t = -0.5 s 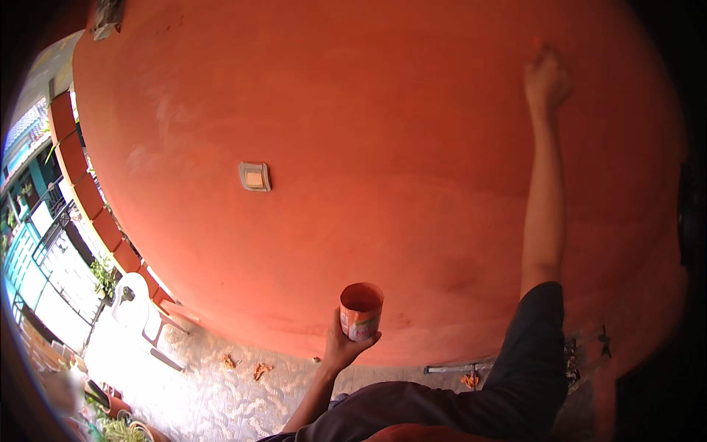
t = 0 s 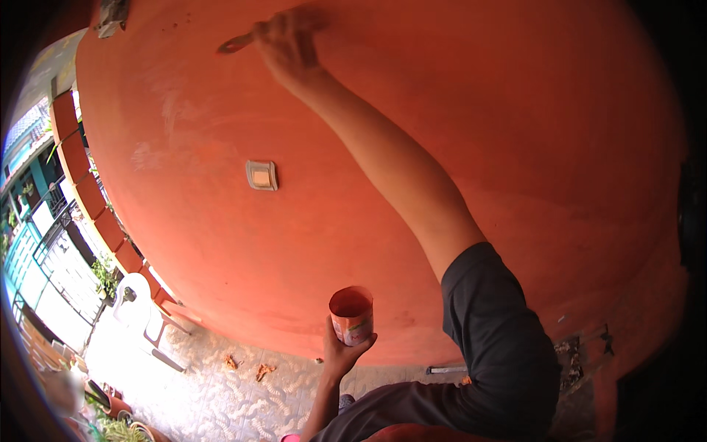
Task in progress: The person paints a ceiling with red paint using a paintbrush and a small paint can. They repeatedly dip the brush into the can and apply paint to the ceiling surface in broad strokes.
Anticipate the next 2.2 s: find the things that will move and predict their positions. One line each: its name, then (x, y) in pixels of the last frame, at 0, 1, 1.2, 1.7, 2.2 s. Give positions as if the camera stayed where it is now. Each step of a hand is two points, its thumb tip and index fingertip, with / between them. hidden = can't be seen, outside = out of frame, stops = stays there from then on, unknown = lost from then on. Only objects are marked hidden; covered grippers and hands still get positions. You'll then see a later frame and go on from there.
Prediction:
orange paintbrush: (272, 32) (519, 47) (392, 34) (396, 115) (490, 311)
small paint can: (351, 315) (363, 316) (366, 313) (386, 313) (415, 331)
left hand: (376, 334)/(346, 311) (383, 339)/(360, 312) (387, 337)/(366, 308) (402, 339)/(384, 306) (424, 355)/(410, 315)
right hand: (269, 33)/(270, 25) (512, 45)/(514, 43) (393, 37)/(401, 25) (387, 113)/(382, 105) (483, 309)/(486, 300)

